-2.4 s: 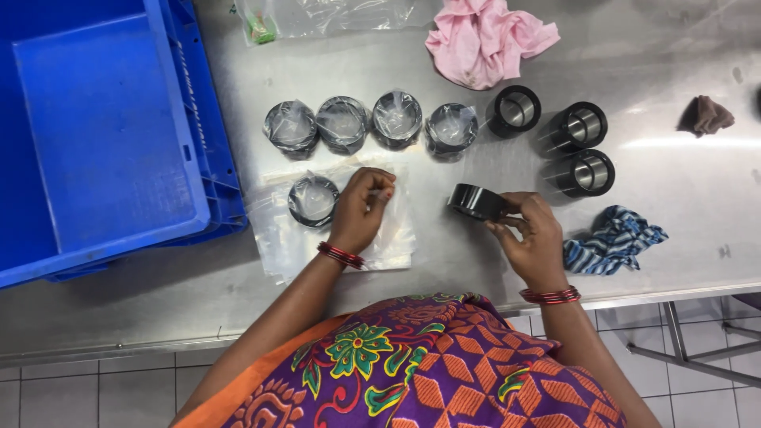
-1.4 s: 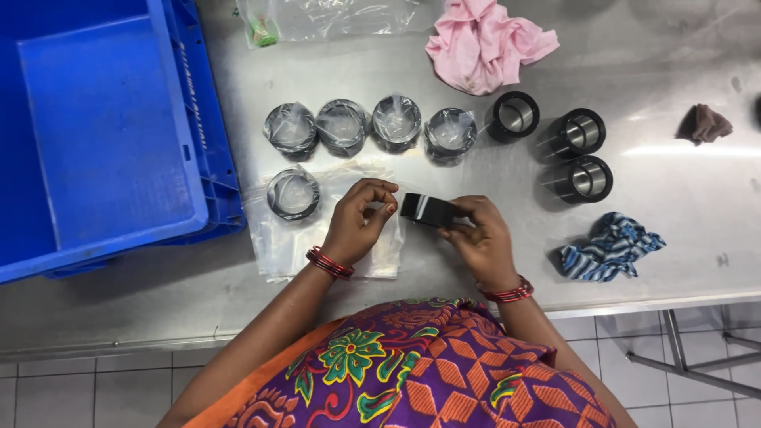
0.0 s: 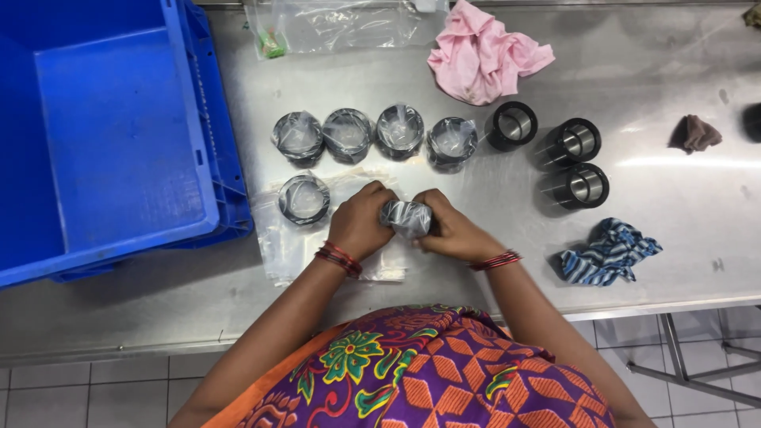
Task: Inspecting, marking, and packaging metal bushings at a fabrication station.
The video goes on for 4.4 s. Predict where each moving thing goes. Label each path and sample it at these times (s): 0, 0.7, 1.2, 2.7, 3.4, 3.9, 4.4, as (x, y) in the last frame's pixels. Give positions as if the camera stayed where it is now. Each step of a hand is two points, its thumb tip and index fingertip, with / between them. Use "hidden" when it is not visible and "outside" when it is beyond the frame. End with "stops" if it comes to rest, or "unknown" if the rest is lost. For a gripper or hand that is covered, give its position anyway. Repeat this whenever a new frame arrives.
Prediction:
black metal bushing: (407, 218) (414, 227) (445, 155) (453, 140) stops
black metal bushing: (511, 125) (511, 125) (511, 125) (409, 221) (419, 228) (503, 169) (502, 114)
black metal bushing: (580, 187) (580, 187) (580, 187) (580, 187) (580, 187) (580, 187) (551, 193)
left hand: (398, 227)/(398, 205) (406, 238)/(401, 213) (407, 241)/(402, 227) (399, 233)/(394, 228) (411, 238)/(405, 222) (408, 245)/(404, 233) (408, 224)/(406, 223)
right hand: (414, 232)/(418, 207) (433, 227)/(432, 211) (474, 173)/(476, 146) (405, 234)/(408, 204) (431, 241)/(423, 222) (504, 207)/(511, 179) (522, 209)/(571, 176)

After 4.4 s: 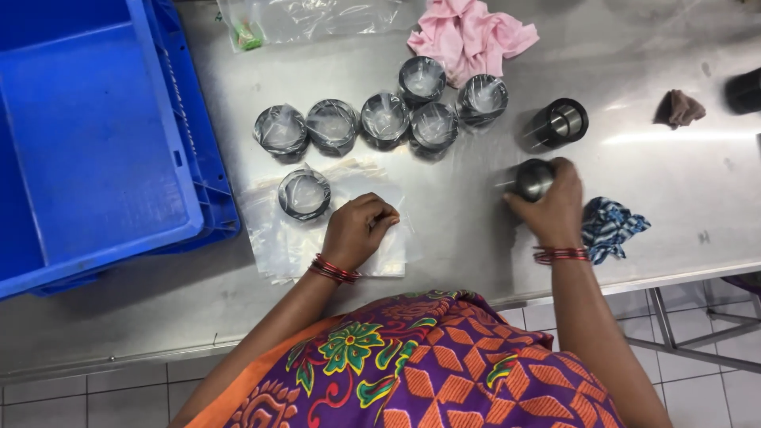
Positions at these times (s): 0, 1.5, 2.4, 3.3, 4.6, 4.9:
black metal bushing: (534, 180) (406, 217) (481, 151) stops
black metal bushing: (560, 122) (560, 122) (555, 126) (362, 227) (405, 221) (416, 234)
left hand: (394, 219)/(392, 217) (398, 227)/(396, 202) (398, 247)/(394, 236) (390, 214)/(388, 212) (386, 227)/(393, 194) (396, 221)/(398, 207)
right hand: (508, 197)/(554, 161) (415, 238)/(411, 208) (520, 142)/(552, 97) (433, 216)/(431, 188) (405, 220)/(409, 198) (415, 226)/(410, 210)

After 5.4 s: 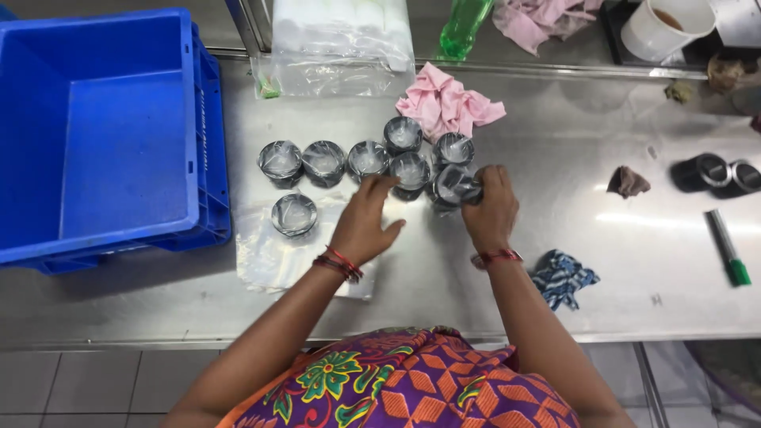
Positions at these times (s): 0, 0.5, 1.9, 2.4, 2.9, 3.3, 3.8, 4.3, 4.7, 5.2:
black metal bushing: (409, 174) (409, 174) (415, 206) (337, 200) (124, 232) (129, 286) (125, 296) (87, 292) (68, 276) (68, 276)
black metal bushing: (448, 194) (452, 197) (451, 222) (358, 195) (146, 223) (151, 278) (144, 287) (112, 284) (88, 271) (88, 271)
black metal bushing: (458, 185) (451, 186) (461, 205) (395, 184) (179, 212) (174, 274) (172, 280) (139, 277) (129, 273) (116, 268)
plastic-wrapped bushing: (369, 162) (375, 165) (405, 203) (312, 205) (103, 241) (102, 293) (90, 305) (51, 298) (45, 281) (45, 281)
plastic-wrapped bushing: (323, 163) (323, 163) (323, 163) (323, 163) (323, 163) (323, 163) (323, 163) (323, 163) (339, 157) (292, 161)
left hand: (404, 227)/(400, 182) (384, 189)/(372, 142) (421, 226)/(417, 185) (359, 223)/(338, 181) (123, 194)/(141, 201) (143, 245)/(157, 254) (165, 252)/(161, 260) (137, 259)/(139, 250) (257, 194)/(267, 156) (283, 186)/(309, 154)
right hand: (467, 195)/(475, 180) (428, 207)/(466, 165) (446, 221)/(465, 180) (392, 202)/(386, 152) (205, 174)/(188, 181) (180, 250)/(163, 237) (173, 242)/(184, 252) (187, 269)/(195, 205) (329, 180)/(343, 132) (385, 150)/(408, 112)

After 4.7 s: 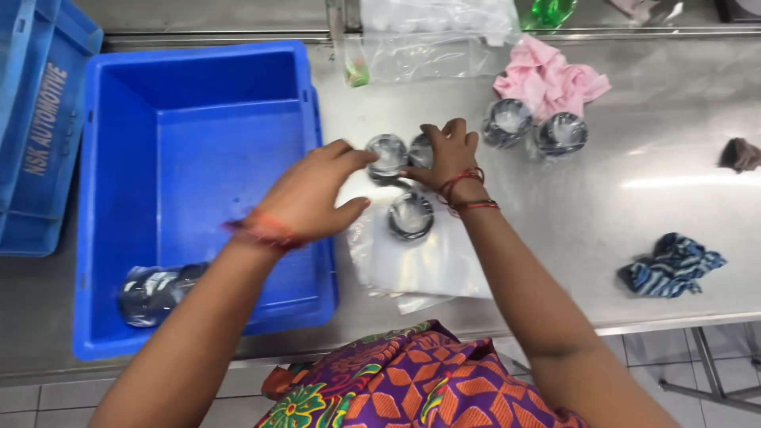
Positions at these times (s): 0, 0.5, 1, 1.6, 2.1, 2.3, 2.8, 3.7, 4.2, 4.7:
black metal bushing: (560, 134) (560, 134) (560, 134) (560, 134) (560, 134) (560, 134) (560, 134) (560, 134) (498, 149) (467, 181)
plastic-wrapped bushing: (507, 122) (497, 114) (468, 140) (363, 226) (234, 339) (264, 321) (320, 307) (474, 330) (474, 330) hidden
plastic-wrapped bushing: (424, 152) (374, 160) (379, 165) (334, 205) hidden hidden hidden hidden hidden hidden
plastic-wrapped bushing: (386, 158) (374, 169) (382, 173) (371, 197) hidden hidden hidden hidden hidden hidden
blue striped cloth: (669, 266) (669, 266) (669, 266) (669, 266) (669, 266) (669, 266) (669, 266) (669, 266) (669, 266) (632, 290)
left hand: (359, 204)/(369, 160) (364, 186)/(390, 150) (374, 186)/(388, 152) (356, 245)/(346, 153) (280, 345)/(320, 275) (281, 338)/(326, 276) (296, 312)/(320, 273) (386, 286)/(392, 250) (407, 303)/(409, 277) (402, 266)/(409, 244)
right hand: (409, 177)/(426, 123) (471, 142)/(500, 98) (454, 159)/(473, 115) (373, 246)/(374, 149) (291, 344)/(277, 273) (299, 335)/(296, 263) (319, 304)/(318, 273) (543, 239)/(549, 223) (475, 180)/(508, 126) (589, 270)/(617, 246)

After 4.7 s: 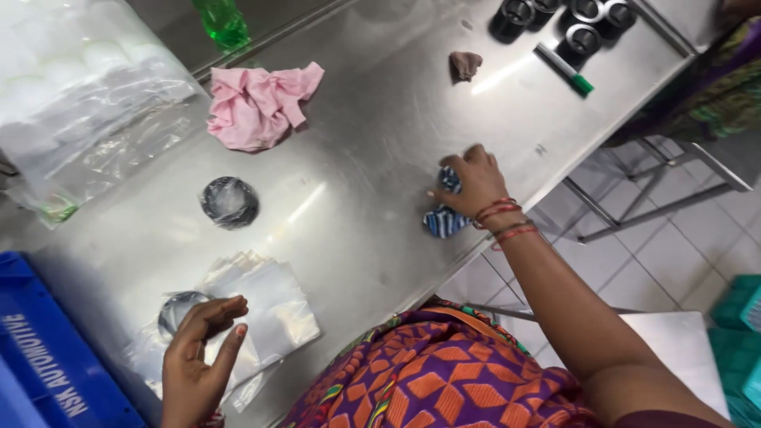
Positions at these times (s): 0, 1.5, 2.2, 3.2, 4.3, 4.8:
blue striped cloth: (448, 204) (351, 227) stops
cluster of black bushings: (565, 18) (605, 12) (574, 24) (469, 126) (461, 150) (461, 150)
silver marker with green tip: (562, 68) (562, 68) (562, 68) (562, 68) (526, 190) (519, 141)
green marker cap: (581, 84) (581, 84) (581, 84) (581, 84) (501, 226) (452, 241)
left hand: (242, 328)/(236, 302) (434, 245)/(429, 228) (462, 221)/(460, 207) (428, 237)/(428, 221) (472, 232)/(466, 248) (419, 239)/(422, 260)
right hand: (427, 199)/(435, 164) (564, 4)/outside (532, 20)/(561, 3) (436, 144)/(446, 110) (485, 205)/(478, 208) (484, 160)/(481, 156)

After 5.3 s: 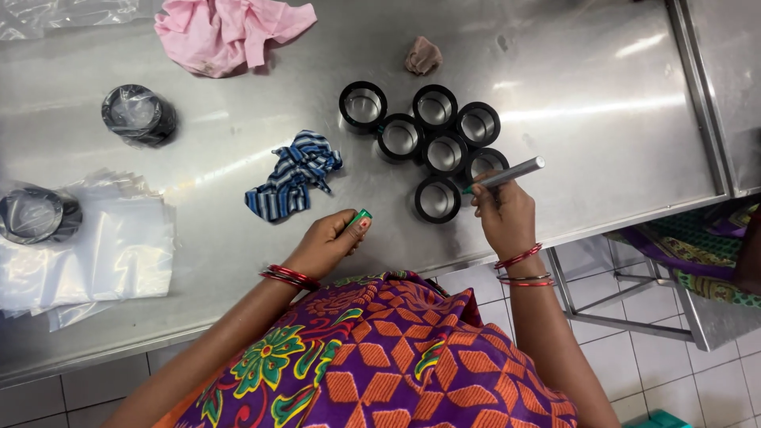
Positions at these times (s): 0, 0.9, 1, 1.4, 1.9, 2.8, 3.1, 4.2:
silver marker with green tip: (505, 176) (492, 164) (507, 162) (517, 169) (541, 169) (534, 133) (537, 121) (418, 161)
green marker cap: (359, 219) (365, 224) (362, 224) (363, 219) (368, 221) (367, 221) (374, 225) (388, 198)
left hand: (366, 221)/(360, 242) (373, 227)/(363, 246) (371, 227)/(361, 246) (370, 223)/(361, 242) (375, 223)/(364, 243) (375, 224)/(364, 242) (379, 227)/(370, 242) (390, 213)/(377, 181)
right hand: (476, 183)/(478, 180) (472, 168)/(475, 163) (476, 164)/(478, 159) (489, 180)/(490, 177) (505, 173)/(506, 169) (508, 140)/(511, 135) (501, 130)/(503, 126) (407, 176)/(401, 172)

